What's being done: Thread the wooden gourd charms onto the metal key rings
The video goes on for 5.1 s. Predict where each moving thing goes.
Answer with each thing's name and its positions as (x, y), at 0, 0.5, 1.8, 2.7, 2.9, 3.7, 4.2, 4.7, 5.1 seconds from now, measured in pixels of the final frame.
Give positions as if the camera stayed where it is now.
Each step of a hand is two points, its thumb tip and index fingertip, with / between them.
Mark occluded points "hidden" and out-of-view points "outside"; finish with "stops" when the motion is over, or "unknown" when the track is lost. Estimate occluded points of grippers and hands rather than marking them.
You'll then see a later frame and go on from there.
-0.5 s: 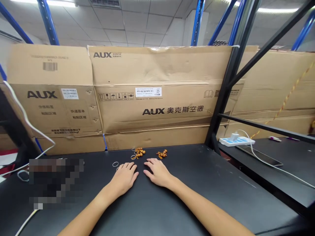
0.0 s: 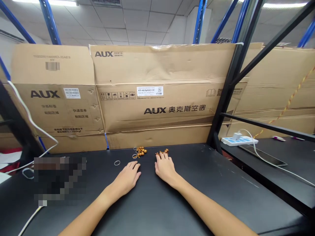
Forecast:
wooden gourd charm: (160, 154) (146, 166) (147, 168) (147, 168) (147, 168) (144, 165) stops
metal key ring: hidden hidden (137, 167) (138, 171) (140, 172) (141, 168) stops
left hand: (139, 172)/(140, 165) (137, 170)/(139, 168) (139, 167)/(137, 174) (139, 172)/(137, 175) (141, 169)/(138, 176) (144, 168)/(143, 174) stops
right hand: (157, 162)/(156, 156) (149, 166)/(147, 165) (149, 169)/(148, 169) (149, 170)/(148, 169) (148, 170)/(148, 169) (146, 165)/(144, 164) stops

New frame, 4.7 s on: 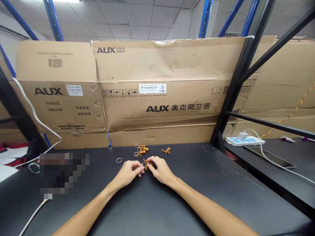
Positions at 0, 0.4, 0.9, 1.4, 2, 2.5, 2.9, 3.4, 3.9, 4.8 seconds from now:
wooden gourd charm: (147, 163) (145, 163) (146, 163) (147, 163) (146, 164) (146, 166) (146, 167) (145, 167) (146, 166) (147, 153)
metal key ring: (143, 166) (143, 166) (143, 166) (144, 167) hidden hidden hidden hidden hidden (142, 155)
left hand: (146, 166)/(144, 172) (145, 167)/(144, 173) (145, 167)/(145, 173) (146, 167)/(144, 174) (144, 167)/(144, 173) (144, 166)/(144, 173) (145, 165)/(143, 174) (145, 167)/(143, 175) (145, 168)/(142, 179) (145, 173)/(147, 168)

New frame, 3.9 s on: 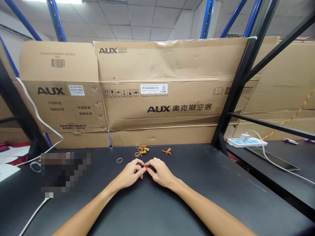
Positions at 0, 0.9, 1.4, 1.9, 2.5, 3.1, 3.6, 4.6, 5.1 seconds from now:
wooden gourd charm: (147, 167) (148, 153) stops
wooden gourd charm: (167, 151) (167, 151) (167, 151) (159, 156) (147, 163) stops
metal key ring: (120, 160) (120, 160) (120, 160) (119, 160) (130, 163) (142, 167) stops
left hand: (146, 168)/(143, 179) (145, 173)/(147, 168) (144, 171)/(143, 161) (140, 167)/(130, 159) (143, 172)/(147, 164) (142, 168)/(143, 171) (142, 164)/(142, 169) stops
right hand: (148, 168)/(145, 168) (147, 170)/(145, 166) (148, 168)/(149, 158) (158, 159)/(163, 151) (154, 164)/(147, 158) (150, 168)/(148, 167) stops

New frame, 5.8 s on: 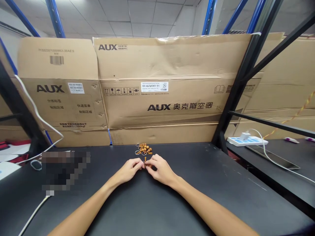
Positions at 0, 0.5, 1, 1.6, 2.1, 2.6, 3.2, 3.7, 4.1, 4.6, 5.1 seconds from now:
left hand: (144, 162)/(143, 169) (145, 164)/(143, 171) (145, 165)/(145, 170) (145, 164)/(143, 173) (145, 164)/(143, 172) (140, 164)/(138, 154) (140, 165)/(135, 156) (140, 165)/(136, 157) (140, 166)/(137, 159) stops
right hand: (148, 167)/(145, 166) (149, 166)/(148, 165) (150, 164)/(149, 164) (149, 164)/(147, 164) (149, 164)/(147, 164) (151, 163)/(151, 155) (150, 165)/(152, 155) (151, 165)/(153, 156) (152, 166)/(154, 158) stops

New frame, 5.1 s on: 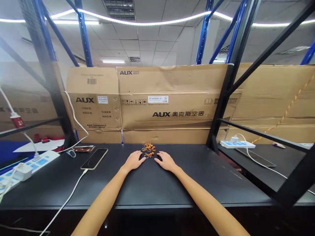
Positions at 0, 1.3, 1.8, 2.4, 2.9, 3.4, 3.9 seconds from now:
left hand: (145, 158)/(143, 154) (143, 163)/(142, 159) (142, 159)/(141, 155) (146, 158)/(146, 157) (146, 158)/(145, 160) stops
right hand: (155, 159)/(157, 154) (159, 162)/(159, 159) (157, 158)/(157, 156) (151, 157)/(151, 156) stops

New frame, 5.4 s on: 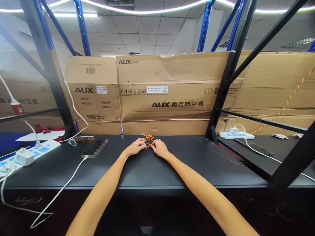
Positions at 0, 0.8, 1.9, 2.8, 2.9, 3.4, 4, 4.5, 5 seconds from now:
left hand: (145, 146)/(145, 149) (149, 146)/(152, 144) (149, 148)/(147, 150) (149, 148)/(149, 149) (149, 149)/(149, 150) (149, 148)/(147, 150) (144, 146)/(144, 147) (144, 145)/(147, 143) (148, 148)/(147, 150)

